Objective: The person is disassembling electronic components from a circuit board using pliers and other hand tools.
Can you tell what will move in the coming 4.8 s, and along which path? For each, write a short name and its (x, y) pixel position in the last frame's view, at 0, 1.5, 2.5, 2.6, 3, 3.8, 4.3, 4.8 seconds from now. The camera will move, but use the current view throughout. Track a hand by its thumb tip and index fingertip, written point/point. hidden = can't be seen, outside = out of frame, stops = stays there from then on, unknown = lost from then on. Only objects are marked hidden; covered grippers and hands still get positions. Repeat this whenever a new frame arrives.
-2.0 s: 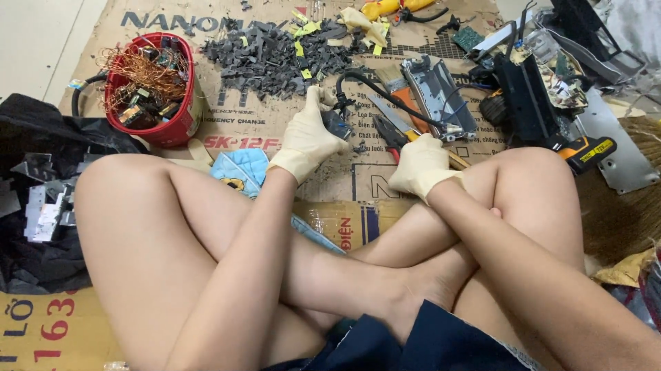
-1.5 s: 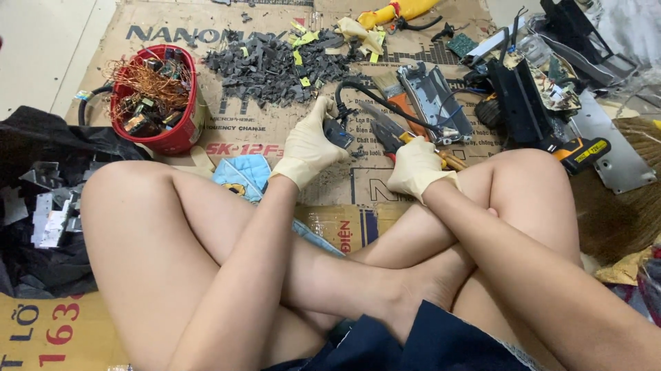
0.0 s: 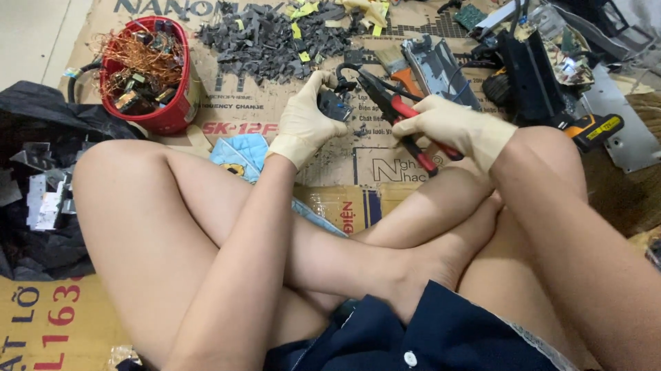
dark rectangular electronic module: (329, 108) (322, 111) (325, 118) (324, 113) (321, 114) (325, 113) (326, 116) (323, 120)
red and black pliers: (405, 113) (360, 115) (378, 129) (376, 127) (376, 125) (378, 130) (373, 136) (366, 138)
short black power cable: (380, 82) (362, 76) (383, 85) (384, 87) (386, 97) (388, 114) (391, 121) (396, 131)
left hand: (343, 130)/(336, 88) (328, 132)/(300, 53) (338, 133)/(305, 109) (334, 132)/(305, 114) (346, 134)/(318, 117) (346, 139)/(321, 117) (343, 148)/(326, 130) (332, 155)/(313, 133)
right hand: (386, 133)/(394, 137) (376, 137)/(379, 141) (391, 151)/(383, 144) (387, 147)/(379, 142) (373, 164)/(387, 154) (372, 161)/(378, 156) (357, 169)/(359, 155) (357, 179)/(353, 156)

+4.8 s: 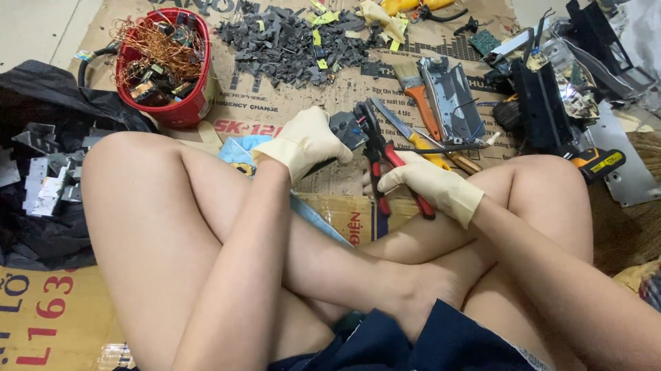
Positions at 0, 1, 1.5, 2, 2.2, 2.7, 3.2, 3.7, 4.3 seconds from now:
dark rectangular electronic module: (344, 133) (340, 156) (340, 156) (340, 156) (352, 143) (345, 154) (344, 147) (349, 152) (353, 152)
red and black pliers: (384, 155) (399, 152) (402, 151) (398, 155) (425, 147) (463, 149) (383, 184) (396, 180) (396, 180)
short black power cable: (413, 150) (410, 104) (431, 117) (423, 103) (387, 134) (387, 134) (387, 134) (385, 141) (411, 82)
left hand: (347, 167)/(329, 143) (397, 108)/(377, 112) (389, 131)/(379, 129) (404, 115)/(382, 97) (355, 185)/(335, 150) (336, 180)/(337, 153) (335, 173)/(332, 148) (340, 180)/(334, 152) (338, 172)/(336, 149)
right hand: (370, 193)/(367, 170) (398, 166)/(389, 138) (379, 171)/(374, 157) (384, 175)/(378, 167) (396, 179)/(379, 162) (408, 162)/(421, 157) (369, 183)/(368, 163) (396, 153)/(404, 146) (453, 86)/(442, 80)

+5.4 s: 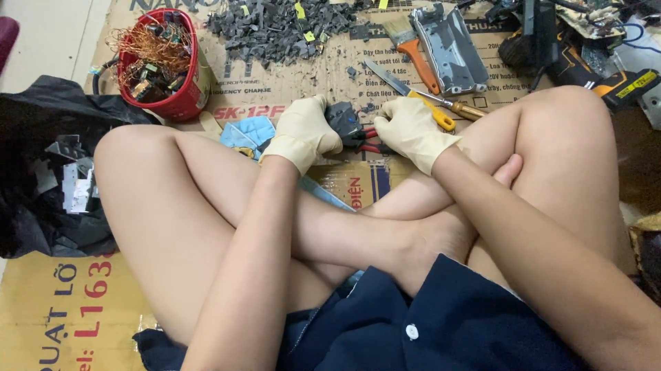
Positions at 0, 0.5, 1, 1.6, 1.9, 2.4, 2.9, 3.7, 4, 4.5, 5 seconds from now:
dark rectangular electronic module: (341, 122) (312, 78) (330, 89) (294, 110) stops
gray metal casing panel: (448, 49) (448, 49) (448, 49) (448, 49) (448, 49) (448, 49) (448, 49) (454, 17) (388, 21) (356, 33) (313, 51)
left hand: (333, 147)/(328, 123) (320, 108)/(301, 96) (332, 113)/(286, 92) (354, 85)/(284, 37) (357, 77)/(337, 41) (349, 80)/(340, 67) (349, 81)/(324, 73) (334, 65)/(305, 57) (357, 78)/(354, 72) (357, 70)/(353, 88) (330, 62)/(339, 70)
right hand: (381, 118)/(381, 125) (382, 114)/(380, 122) (379, 116)/(376, 109) (366, 108)/(427, 41) (389, 68)/(399, 58) (409, 57)/(437, 37) (476, 70)/(494, 64) (466, 43)/(467, 36) (403, 68)/(397, 67) (377, 81)/(385, 83) (357, 103)/(345, 104)

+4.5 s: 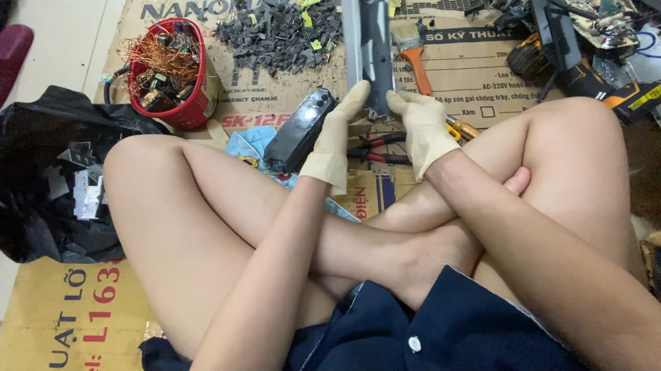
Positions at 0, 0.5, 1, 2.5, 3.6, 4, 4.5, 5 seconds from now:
red and black pliers: (378, 149) (378, 149) (378, 149) (400, 87) (441, 84) stops
gray metal casing panel: (368, 52) (323, 70) (234, 80) (252, 89) (251, 79) (249, 87) (246, 98) (244, 98)
orange-handled paintbrush: (412, 55) (412, 55) (412, 55) (412, 55) (399, 26) (412, 3) (385, 75) (385, 119)
left hand: (368, 81)/(363, 97) (340, 74)/(349, 80) (248, 62)/(264, 72) (258, 75)/(276, 81) (273, 78)/(282, 80) (265, 78)/(278, 82) (262, 86)/(279, 90) (259, 84)/(277, 87)
right hand: (387, 90)/(395, 91) (366, 113)/(355, 113) (436, 73)/(440, 54) (406, 103)/(425, 95) (421, 43)/(431, 36) outside (390, 54)/(387, 57) (383, 69)/(385, 91)

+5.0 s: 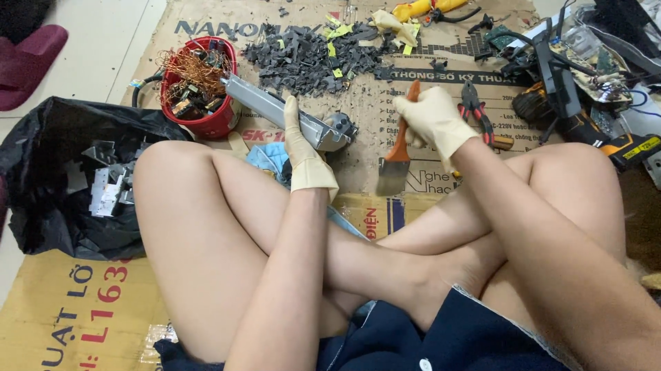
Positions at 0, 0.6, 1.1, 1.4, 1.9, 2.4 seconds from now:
orange-handled paintbrush: (399, 147) (400, 107) (427, 82) (432, 116) (436, 73) (453, 66)
left hand: (290, 103)/(302, 108) (294, 103)/(303, 117) (291, 107)/(305, 114) (290, 105)/(308, 115) (291, 107)/(303, 122) (296, 109)/(309, 117)
right hand: (401, 104)/(400, 123) (420, 79)/(418, 85) (442, 52)/(433, 73) (446, 66)/(446, 79) (462, 63)/(462, 65) (475, 48)/(473, 58)

